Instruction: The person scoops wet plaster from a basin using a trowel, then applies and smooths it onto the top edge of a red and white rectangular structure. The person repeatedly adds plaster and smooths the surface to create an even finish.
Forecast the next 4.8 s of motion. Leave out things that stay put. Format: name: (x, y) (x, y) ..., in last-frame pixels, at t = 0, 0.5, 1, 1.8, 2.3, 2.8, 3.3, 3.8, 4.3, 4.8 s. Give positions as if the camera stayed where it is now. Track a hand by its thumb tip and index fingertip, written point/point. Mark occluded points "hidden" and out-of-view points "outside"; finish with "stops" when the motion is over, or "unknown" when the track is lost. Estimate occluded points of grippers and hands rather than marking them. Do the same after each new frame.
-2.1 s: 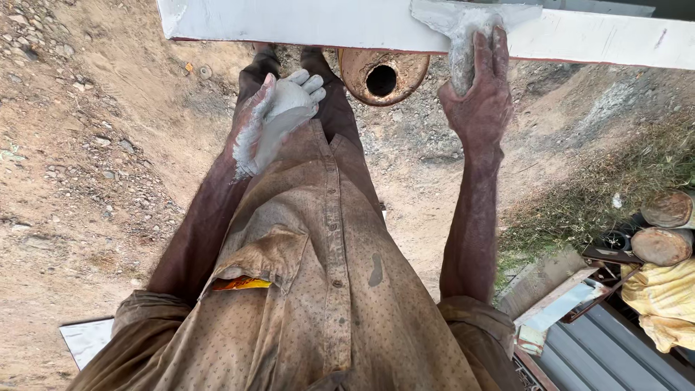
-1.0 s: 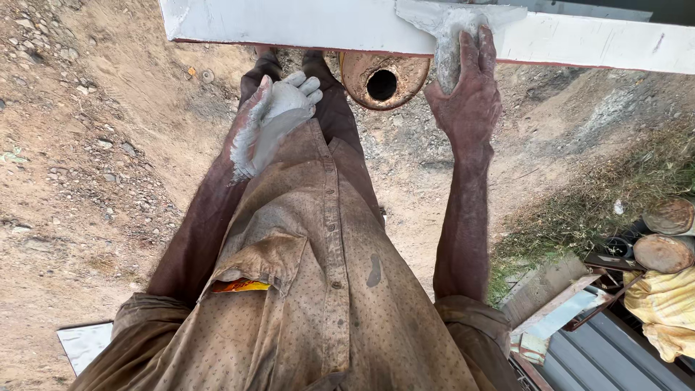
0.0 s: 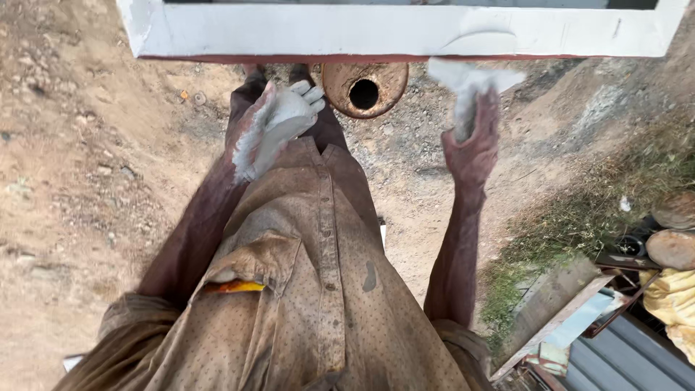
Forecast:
wide plaster-coated trowel: (470, 86) (470, 88) (485, 41) (476, 43) (471, 38) (486, 139) (371, 132) (285, 43) (564, 38) (431, 169)
lump of grey plaster: (283, 118) (284, 120) (278, 122) (284, 119) (283, 123) (330, 100) (350, 74) (178, 78) (214, 83) (332, 109)
left hand: (263, 90)/(301, 87) (261, 86)/(302, 86) (256, 92)/(294, 91) (262, 87)/(300, 87) (260, 91)/(298, 91) (309, 66)/(357, 71) (295, 32)/(370, 20) (88, 59)/(172, 16) (135, 54)/(214, 34) (288, 52)/(365, 62)
right hand: (456, 130)/(482, 89) (466, 131)/(488, 84) (477, 93)/(508, 44) (467, 97)/(496, 48) (458, 89)/(489, 35) (494, 177)/(477, 132) (370, 177)/(384, 130) (326, 95)/(300, 28) (553, 90)/(576, 37) (428, 200)/(409, 150)

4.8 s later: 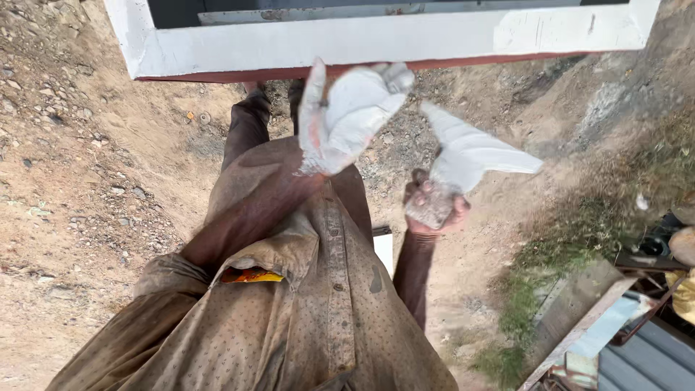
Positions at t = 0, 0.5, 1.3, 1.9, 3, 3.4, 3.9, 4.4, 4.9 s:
wide plaster-coated trowel: (458, 165) (426, 52) (440, 118) (370, 204) (444, 253) (476, 266) (444, 196) (438, 165) (455, 135)
lump of grey plaster: (356, 109) (234, 113) (254, 102) (321, 155) (441, 242) (475, 257) (423, 184) (408, 139) (421, 78)
left hand: (312, 54)/(388, 60) (186, 74)/(257, 56) (205, 70)/(278, 54) (316, 127)/(373, 133) (462, 228)/(467, 196) (487, 219)/(537, 232) (397, 132)/(452, 146) (374, 102)/(441, 81) (426, 34)/(450, 29)
right hand: (456, 197)/(434, 148) (423, 97)/(442, 44) (434, 151)/(445, 109) (365, 241)/(374, 191) (458, 270)/(422, 279) (493, 285)/(457, 281) (438, 223)/(465, 199) (426, 201)/(447, 161) (458, 172)/(467, 124)

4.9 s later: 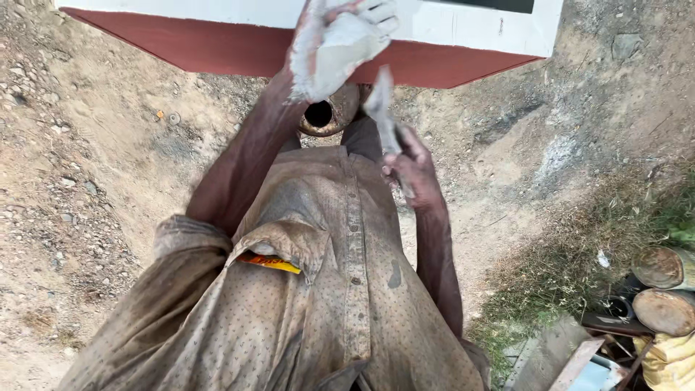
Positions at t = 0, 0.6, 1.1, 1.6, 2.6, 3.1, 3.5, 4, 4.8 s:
wide plaster-coated trowel: (384, 117) (426, 58) (437, 41) (444, 34) (438, 32) (427, 73) (474, 51) (464, 59) (463, 42)
lump of grey plaster: (343, 46) (298, 124) (298, 122) (295, 120) (290, 122) (289, 124) (292, 121) (309, 120) (307, 118)
left hand: outside/(370, 6) (287, 80)/(320, 91) (282, 77)/(317, 89) (275, 76)/(312, 84) (268, 80)/(307, 86) (272, 81)/(309, 90) (277, 78)/(313, 88) (296, 75)/(330, 89) (291, 73)/(326, 85)
right hand: (385, 152)/(398, 111) (415, 105)/(439, 64) (424, 85)/(449, 34) (437, 80)/(462, 31) (432, 77)/(455, 31) (418, 109)/(438, 73) (459, 98)/(490, 53) (453, 106)/(481, 62) (459, 89)/(480, 41)

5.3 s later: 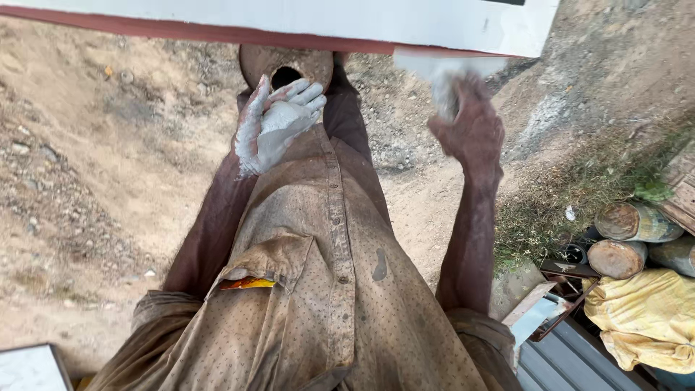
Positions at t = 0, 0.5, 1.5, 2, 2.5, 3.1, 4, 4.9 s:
wide plaster-coated trowel: (447, 74) (449, 20) (443, 143) (424, 126) (485, 73) (473, 81) (481, 41) (488, 29)
lump of grey plaster: (281, 125) (274, 126) (347, 117) (383, 76) (329, 84) (310, 112) (300, 116) (291, 119)
left hand: (260, 78)/(306, 83) (248, 80)/(294, 82) (321, 60)/(386, 71) (385, 44)/(420, 21) (333, 26)/(350, 48) (308, 71)/(336, 76) (288, 72)/(323, 75) (275, 77)/(309, 79)
right hand: (436, 123)/(456, 79) (439, 75)/(469, 19) (427, 189)/(422, 158) (383, 175)/(398, 126) (457, 115)/(503, 83) (453, 120)/(487, 89) (459, 95)/(498, 47) (474, 79)/(509, 30)

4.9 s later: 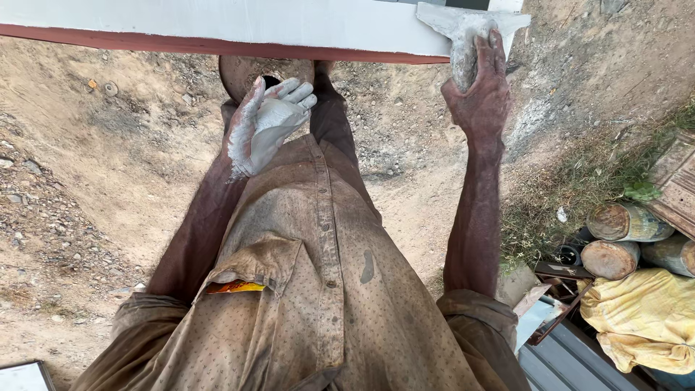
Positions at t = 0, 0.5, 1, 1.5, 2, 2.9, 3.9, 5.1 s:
wide plaster-coated trowel: (469, 33) (471, 81) (457, 31) (450, 72) (442, 146) (280, 16) (448, 153) (439, 227)
lump of grey plaster: (275, 124) (284, 120) (272, 125) (280, 124) (336, 111) (172, 92) (332, 87) (427, 214)
left hand: (255, 82)/(292, 84) (268, 78)/(305, 80) (254, 84)/(290, 85) (265, 88)/(303, 84) (315, 49)/(377, 72) (85, 69)/(157, 32) (294, 26)/(371, 29) (371, 177)/(480, 157)
right hand: (457, 82)/(489, 33) (449, 122)/(482, 82) (444, 83)/(473, 32) (442, 115)/(460, 76) (440, 194)/(423, 154) (322, 65)/(297, 4) (450, 184)/(441, 152) (476, 216)/(430, 239)

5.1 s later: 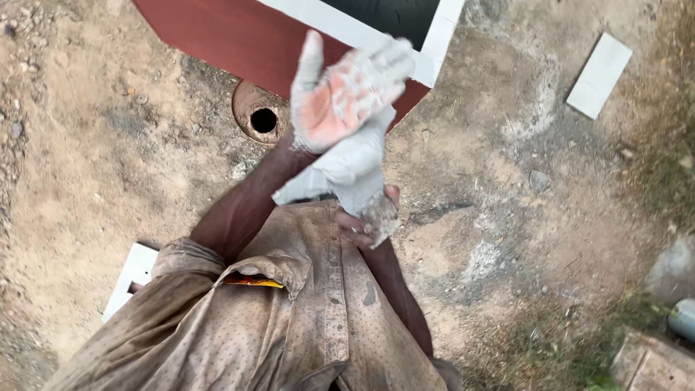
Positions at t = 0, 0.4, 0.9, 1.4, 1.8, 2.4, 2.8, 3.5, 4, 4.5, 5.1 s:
wide plaster-coated trowel: (356, 185) (461, 147) (471, 141) (607, 37) (564, 29) (523, 109) (472, 64) (444, 106) (455, 74) (450, 70) (445, 60)
lump of grey plaster: (347, 163) (466, 120) (457, 126) (474, 53) (495, 40) (490, 80) (477, 194) (502, 221) (499, 216) (493, 204) (489, 198)
left hand: (301, 31)/(382, 40) (344, 36)/(392, 47) (413, 97)/(448, 89) (446, 22)/(480, 4) (464, 9)/outside (467, 64)/(473, 60) (444, 189)/(455, 178) (470, 222)/(471, 202) (468, 216)/(471, 198) (463, 202)/(467, 182) (459, 196)/(463, 177)
right hand: (393, 189)/(345, 190) (472, 172)/(441, 141) (472, 178)/(479, 136) (611, 76)/(589, 37) (586, 40)/(556, 29) (556, 104)/(514, 99) (493, 89)/(485, 58) (450, 128)/(450, 100) (455, 97)/(463, 66) (472, 91)/(463, 62) (478, 78)/(461, 48)

